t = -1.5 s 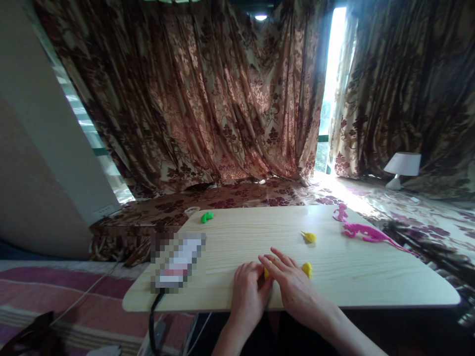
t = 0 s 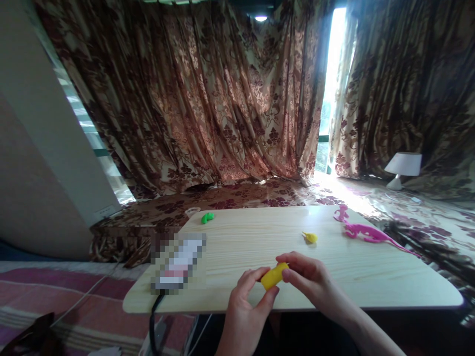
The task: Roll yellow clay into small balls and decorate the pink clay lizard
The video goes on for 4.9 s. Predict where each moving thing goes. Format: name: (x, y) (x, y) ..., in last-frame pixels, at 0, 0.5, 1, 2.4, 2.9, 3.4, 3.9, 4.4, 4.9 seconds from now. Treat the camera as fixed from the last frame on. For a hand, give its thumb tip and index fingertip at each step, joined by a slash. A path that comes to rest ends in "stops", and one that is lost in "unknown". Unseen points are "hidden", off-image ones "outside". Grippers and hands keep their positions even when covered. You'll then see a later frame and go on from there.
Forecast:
left hand: (274, 287)/(271, 270) (274, 292)/(273, 272) (269, 280)/(270, 268) (239, 293)/(240, 277) stops
right hand: (285, 271)/(278, 262) (289, 281)/(283, 266) (286, 277)/(279, 263) (257, 294)/(255, 270) (250, 271)/(253, 253) (248, 246)/(253, 236) (246, 255)/(252, 242) (246, 291)/(248, 266) (245, 304)/(247, 273)

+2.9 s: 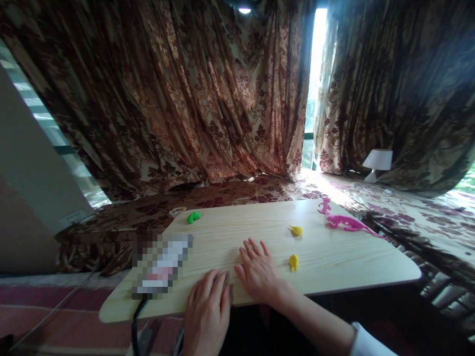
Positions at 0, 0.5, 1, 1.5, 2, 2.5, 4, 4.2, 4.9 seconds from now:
small yellow clay piece: (294, 262) (294, 262) (294, 262) (294, 262) (294, 262) hidden (280, 262) (275, 266) (275, 270)
left hand: (229, 290)/(228, 274) (229, 290)/(229, 273) (230, 291)/(229, 274) (229, 291)/(228, 275) (229, 292)/(229, 275) (236, 270)/(231, 253) (280, 272)/(279, 256) (274, 271)/(274, 260) (269, 266)/(274, 263)
right hand: (238, 267)/(241, 250) (236, 243)/(241, 233) (234, 252)/(240, 239) (233, 288)/(236, 263) (233, 300)/(234, 270) (247, 226)/(242, 230) (287, 262)/(283, 259) (281, 267)/(278, 267) (279, 282)/(273, 263)

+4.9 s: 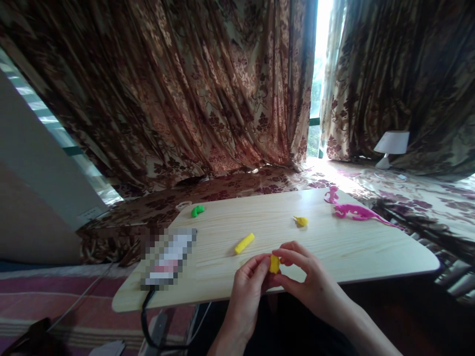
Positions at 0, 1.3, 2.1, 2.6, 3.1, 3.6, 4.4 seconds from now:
small yellow clay piece: (275, 264) (279, 268) (276, 269) (278, 266) (280, 260) (277, 263) (266, 251)
pointed yellow clay lump: (301, 222) (301, 222) (301, 222) (301, 222) (301, 222) (301, 222) (284, 241)
left hand: (269, 260)/(274, 255) (273, 263)/(279, 265) (271, 262)/(280, 263) (274, 265)/(277, 264) (277, 263)/(279, 256) (274, 267)/(280, 257) (266, 258)/(266, 248)
right hand: (279, 276)/(272, 257) (280, 273)/(272, 274) (280, 274)/(275, 274) (280, 271)/(270, 269) (290, 262)/(282, 255) (282, 259)/(276, 259) (287, 242)/(283, 239)

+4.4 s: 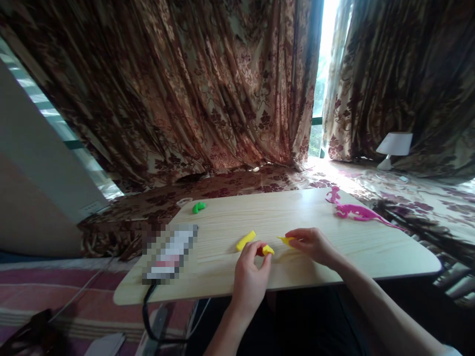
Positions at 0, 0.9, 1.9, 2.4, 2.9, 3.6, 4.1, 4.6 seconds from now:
small yellow clay piece: (267, 250) (294, 254) hidden hidden (286, 255) (283, 263) hidden hidden
left hand: (267, 257)/(268, 247) (258, 272)/(261, 261) (259, 274)/(265, 269) (252, 270)/(253, 259) (245, 268)/(243, 254) (244, 268)/(240, 252) stops
right hand: (289, 242)/(284, 238) (297, 265)/(285, 262) (266, 261)/(263, 256) (280, 279)/(268, 261) (288, 249)/(285, 234) (287, 269)/(278, 246) (274, 237)/(276, 224) (257, 240)/(261, 227)

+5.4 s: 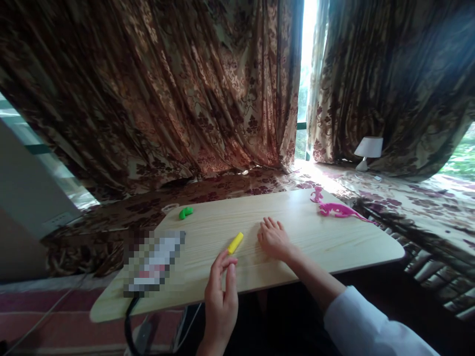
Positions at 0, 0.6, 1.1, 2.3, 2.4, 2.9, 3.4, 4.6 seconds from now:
large yellow clay roll: (235, 242) (235, 242) (235, 242) (236, 240) (239, 236) (232, 252) (223, 254) (233, 244)
small yellow clay piece: hidden hidden hidden (261, 266) (262, 252) hidden hidden hidden
left hand: (232, 269)/(228, 254) (233, 269)/(231, 254) (234, 270)/(230, 254) (240, 243)/(240, 236) (240, 236)/(242, 234) (238, 258)/(236, 241) (240, 268)/(237, 246) (240, 242)/(232, 229)
right hand: (260, 235)/(261, 224) (252, 227)/(254, 219) (255, 252)/(257, 237) (260, 283)/(257, 257) (258, 256)/(259, 238) (254, 273)/(251, 252) (254, 267)/(254, 245) (253, 232)/(258, 221)

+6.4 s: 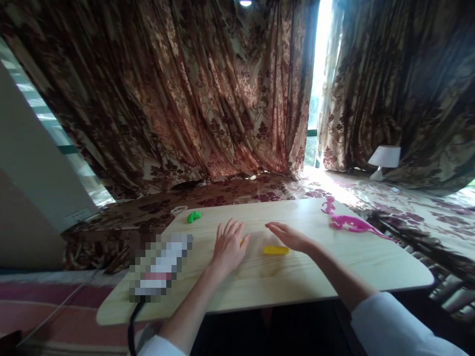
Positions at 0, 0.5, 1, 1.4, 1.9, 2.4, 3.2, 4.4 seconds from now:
large yellow clay roll: (243, 240) (232, 243) stops
small yellow clay piece: (276, 250) (281, 256) (272, 265) (271, 257) (272, 266) (273, 277) (279, 276) (278, 283)
left hand: (249, 238)/(248, 227) (270, 257)/(274, 256) (266, 263)/(274, 265) (266, 251)/(270, 255) (267, 302)/(276, 266) (277, 321)/(280, 282) (274, 301)/(281, 270) (282, 327)/(282, 286)
right hand: (271, 235)/(270, 228) (294, 257)/(285, 253) (274, 261)/(271, 248) (274, 252)/(269, 240) (282, 310)/(272, 270) (287, 350)/(275, 282) (286, 327)/(277, 270) (299, 342)/(284, 287)

